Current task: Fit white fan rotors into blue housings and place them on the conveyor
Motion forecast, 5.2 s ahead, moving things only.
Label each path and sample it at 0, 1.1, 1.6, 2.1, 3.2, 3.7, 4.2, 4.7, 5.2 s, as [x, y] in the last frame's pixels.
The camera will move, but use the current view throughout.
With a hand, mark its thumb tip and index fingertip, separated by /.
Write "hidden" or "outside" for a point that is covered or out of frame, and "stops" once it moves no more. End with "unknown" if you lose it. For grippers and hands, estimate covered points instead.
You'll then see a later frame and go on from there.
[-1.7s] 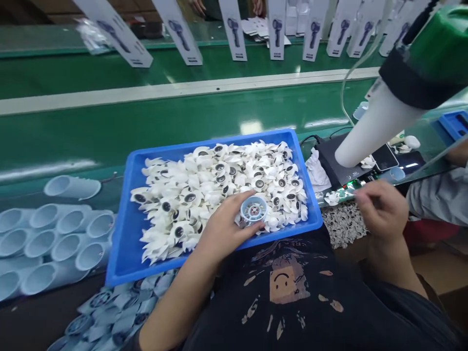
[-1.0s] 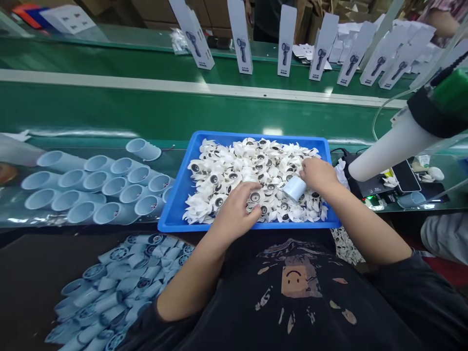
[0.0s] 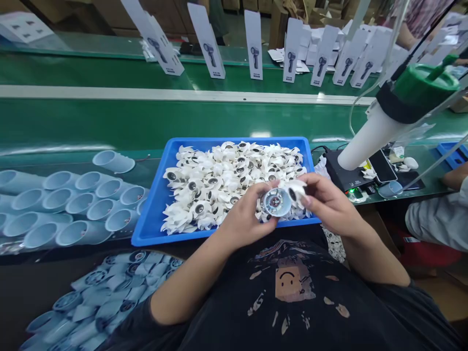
white dispenser with green cap: [389, 119] [389, 119] [389, 119] [384, 123] [324, 156] [335, 147] [359, 156] stops
light blue fan housing: [276, 203] [245, 175] [216, 130] stops
light blue fan housing: hidden hidden hidden [87, 89] [295, 225] [296, 225] [207, 208] [216, 217] [235, 219]
white fan rotor: [295, 193] [251, 175] hidden hidden hidden hidden hidden hidden hidden
white fan rotor: hidden hidden hidden hidden hidden hidden hidden [270, 185] [242, 214]
left hand: [273, 213]/[275, 190] [259, 182]/[249, 155] [203, 104]/[195, 96] [123, 109]/[116, 94] [303, 227]/[301, 218] [301, 228]/[301, 213] [228, 221]/[220, 194] [239, 225]/[229, 202] [249, 228]/[249, 199]
right hand: [298, 200]/[291, 187] [307, 221]/[297, 209] unknown

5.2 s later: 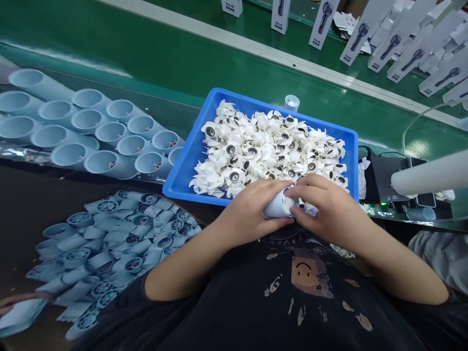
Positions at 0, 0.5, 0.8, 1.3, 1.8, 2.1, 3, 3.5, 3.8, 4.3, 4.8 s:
light blue fan housing: [279, 204] [269, 196] [262, 150] [197, 60] [214, 63] stops
white fan rotor: [290, 202] [268, 195] [263, 153] hidden hidden hidden hidden hidden hidden hidden hidden
left hand: [289, 217]/[295, 186] [282, 208]/[282, 179] [268, 162]/[262, 126] [209, 91]/[200, 69] [80, 130]/[58, 123] [104, 96]/[99, 96] unknown
right hand: [295, 206]/[286, 201] [292, 221]/[298, 220] [344, 216]/[332, 206] [342, 230]/[331, 233] [326, 225]/[313, 225] [332, 224]/[321, 221] [336, 223]/[323, 217] [326, 222]/[314, 216] [331, 222]/[319, 214] [313, 218]/[301, 210] [307, 220]/[297, 217]

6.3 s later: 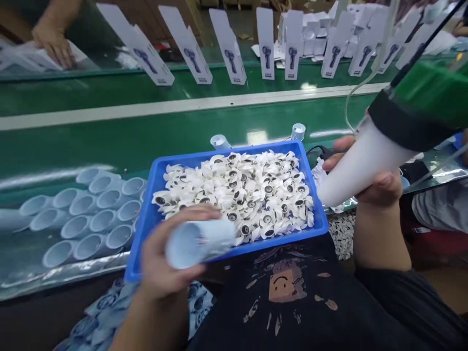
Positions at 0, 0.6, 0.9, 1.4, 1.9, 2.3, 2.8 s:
white dispenser with green cap: [391, 137] [345, 156] [340, 159] [339, 158] [348, 176] stops
light blue fan housing: hidden [292, 237] [292, 238] [293, 239] [201, 252] [184, 264] [212, 256]

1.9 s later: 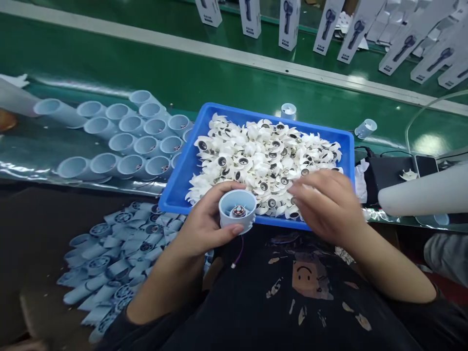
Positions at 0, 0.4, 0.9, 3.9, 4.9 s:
white dispenser with green cap: [426, 193] [426, 193] [426, 193] hidden [442, 199]
light blue fan housing: [238, 210] [200, 221] [226, 225] [256, 106] [256, 106]
left hand: [245, 227]/[245, 190] [217, 237]/[230, 189] [257, 235]/[250, 199] unknown
right hand: [277, 188]/[263, 186] [267, 169]/[261, 172] [265, 201]/[262, 194] unknown

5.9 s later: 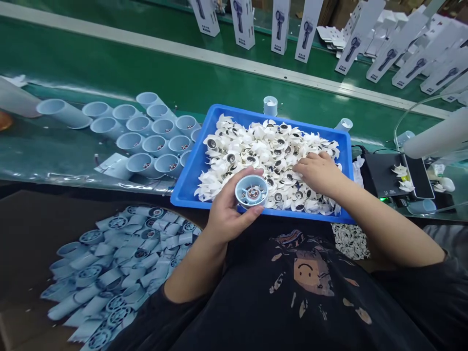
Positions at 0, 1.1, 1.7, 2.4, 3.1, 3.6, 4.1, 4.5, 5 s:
white dispenser with green cap: [439, 138] [439, 138] [439, 138] [439, 138] [439, 138] [439, 138] [423, 177] outside [439, 162]
light blue fan housing: [251, 192] [265, 212] [271, 212] [252, 178] [257, 106] stops
light blue fan housing: hidden hidden hidden hidden hidden [119, 168] [160, 195] [319, 227] [321, 220]
white fan rotor: hidden [277, 211] [284, 213] [258, 175] hidden hidden hidden hidden hidden
left hand: [262, 206]/[254, 169] [277, 217]/[280, 193] [281, 217]/[290, 193] [264, 185]/[256, 151] [201, 109]/[210, 102] [126, 152]/[112, 146] [175, 199]/[107, 167] [335, 228]/[332, 210] [333, 227]/[331, 201]
right hand: [304, 173]/[295, 175] [279, 212]/[273, 208] [282, 214]/[276, 210] [310, 223]/[302, 222] unknown

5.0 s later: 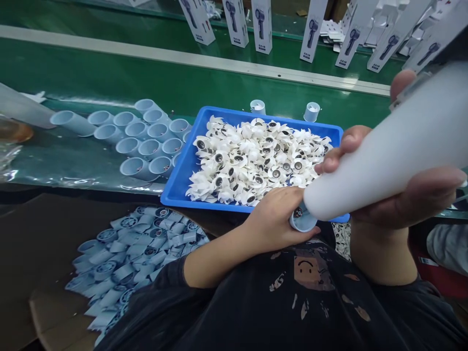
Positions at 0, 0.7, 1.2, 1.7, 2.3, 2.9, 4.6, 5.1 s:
light blue fan housing: [303, 218] [242, 192] [229, 180] [235, 200] [233, 193] [237, 202] [249, 93] [258, 111]
left hand: [316, 225]/[313, 198] [252, 195]/[238, 175] [242, 192]/[213, 169] [235, 226]/[233, 182] [240, 212]/[232, 177] [244, 224]/[237, 185] [255, 88]/[249, 72] [142, 147]/[138, 131]

